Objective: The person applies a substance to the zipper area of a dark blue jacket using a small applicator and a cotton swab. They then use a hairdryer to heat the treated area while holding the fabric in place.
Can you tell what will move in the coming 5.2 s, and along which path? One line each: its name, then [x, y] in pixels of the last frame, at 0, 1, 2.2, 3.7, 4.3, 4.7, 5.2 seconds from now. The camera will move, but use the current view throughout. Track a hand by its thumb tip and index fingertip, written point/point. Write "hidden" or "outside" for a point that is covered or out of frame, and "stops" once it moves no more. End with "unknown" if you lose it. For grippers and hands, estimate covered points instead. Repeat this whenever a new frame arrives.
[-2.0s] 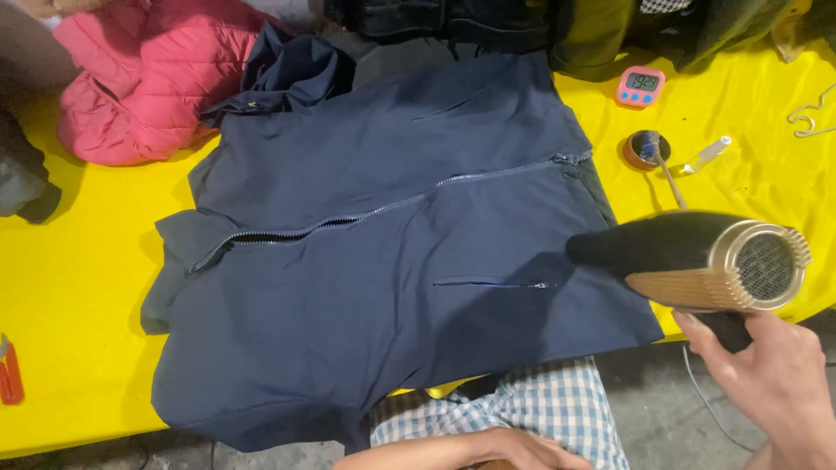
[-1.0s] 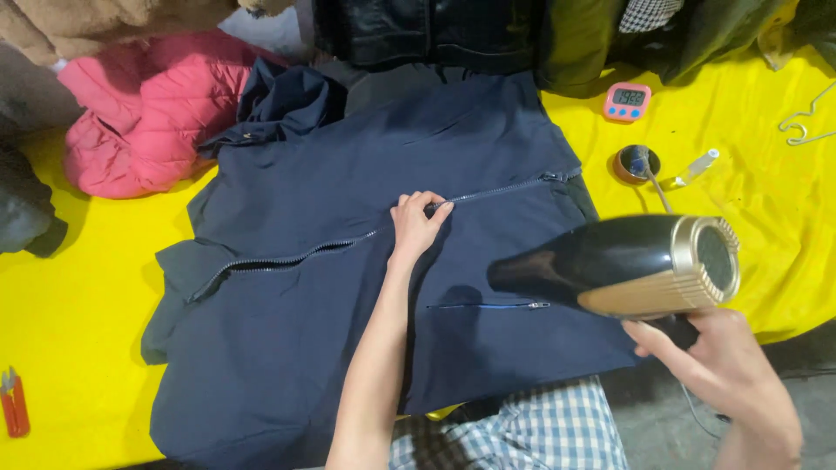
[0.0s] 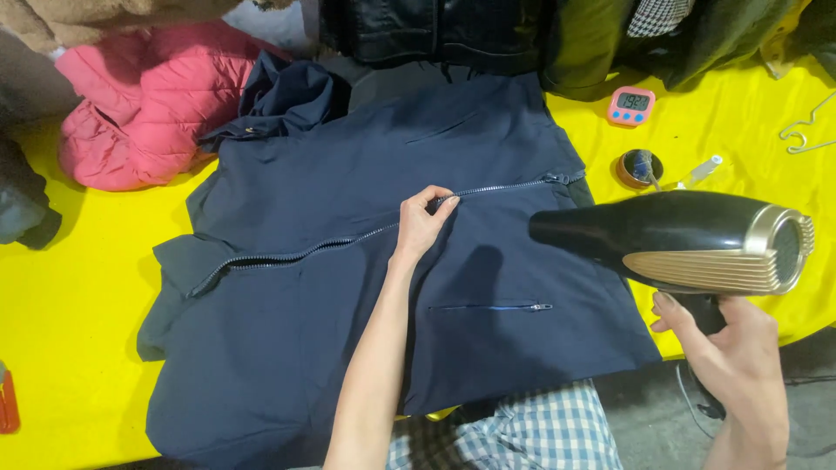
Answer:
black and gold hair dryer: [686, 245] [698, 250] [682, 262] [699, 248] [697, 261] [678, 268] [702, 245]
right hand: [658, 300]/[668, 303] [671, 306]/[698, 297] [667, 325]/[670, 331] [661, 304]/[662, 310] [667, 326]/[687, 307] [665, 331]/[673, 347] [672, 306]/[681, 300]

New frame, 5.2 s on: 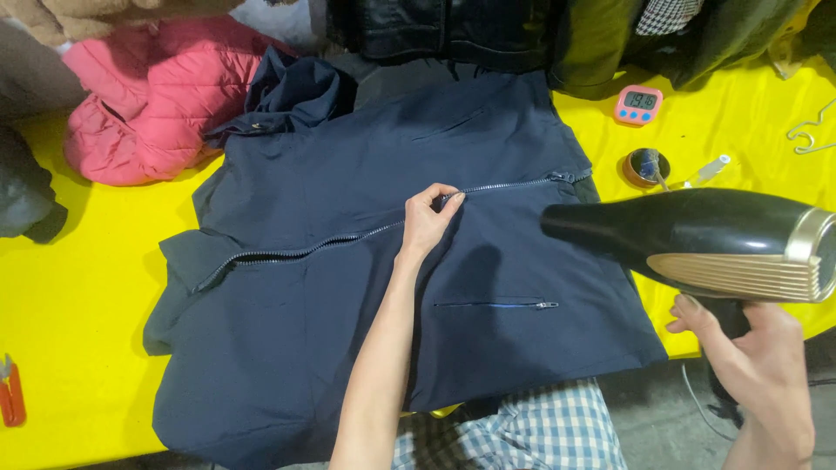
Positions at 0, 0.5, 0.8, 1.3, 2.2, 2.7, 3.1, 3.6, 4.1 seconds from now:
black and gold hair dryer: [708, 244] [716, 239] [714, 237] [680, 252] [724, 261] [729, 266] [708, 275] [697, 265] [700, 269]
right hand: [676, 306]/[685, 299] [680, 295]/[685, 297] [674, 291]/[680, 293] [660, 312]/[663, 327] [702, 322]/[732, 329] [709, 323]/[722, 328] [695, 329]/[710, 351] [665, 325]/[678, 305] [664, 328]/[695, 284]

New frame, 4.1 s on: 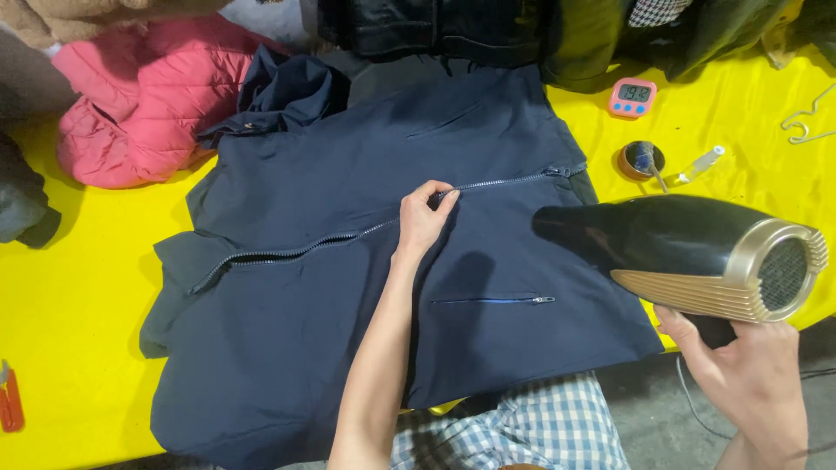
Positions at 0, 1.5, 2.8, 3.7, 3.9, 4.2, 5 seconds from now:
black and gold hair dryer: [695, 260] [675, 281] [683, 279] [690, 281] [657, 287] [679, 272] [702, 266]
left hand: [453, 193]/[453, 192] [439, 208]/[414, 179] [443, 195]/[443, 202] stops
right hand: [660, 319]/[690, 275] [650, 335]/[662, 305] [663, 338]/[685, 339] [678, 344]/[706, 346] [651, 349]/[657, 328] [642, 321]/[665, 272] [676, 323]/[717, 307]

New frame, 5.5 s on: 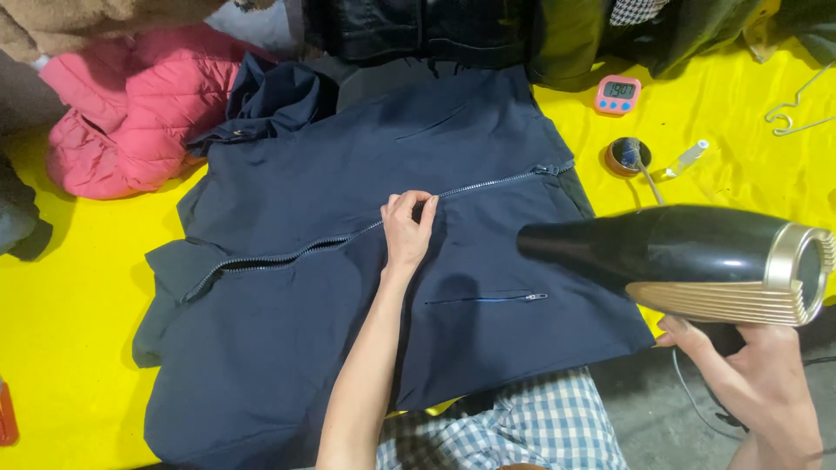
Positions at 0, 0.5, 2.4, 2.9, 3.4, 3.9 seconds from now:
black and gold hair dryer: [692, 266] [689, 256] hidden hidden hidden [796, 131]
right hand: [666, 326]/[670, 302] [655, 311]/[666, 273] unknown

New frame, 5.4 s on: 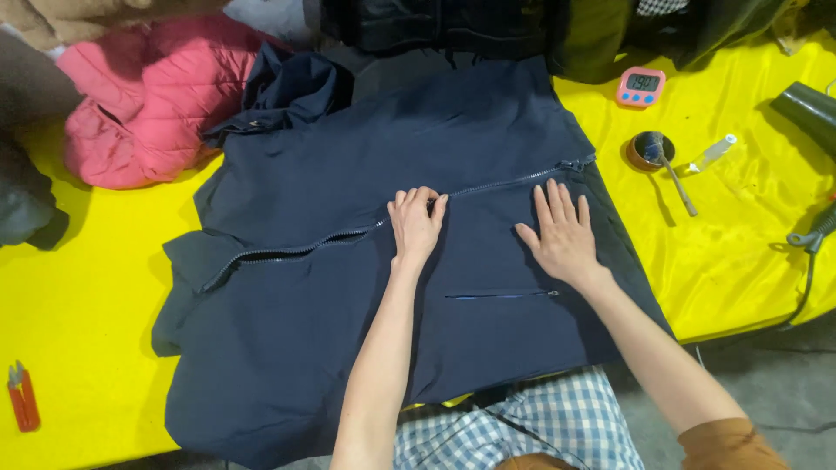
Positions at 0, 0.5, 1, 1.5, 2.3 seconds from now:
left hand: [446, 198]/[437, 203] [446, 195]/[438, 200] outside/[599, 468] outside outside
right hand: [514, 225]/[536, 188] [503, 232]/[526, 196] [505, 229]/[526, 185] [464, 257]/[474, 214] [471, 250]/[481, 209]

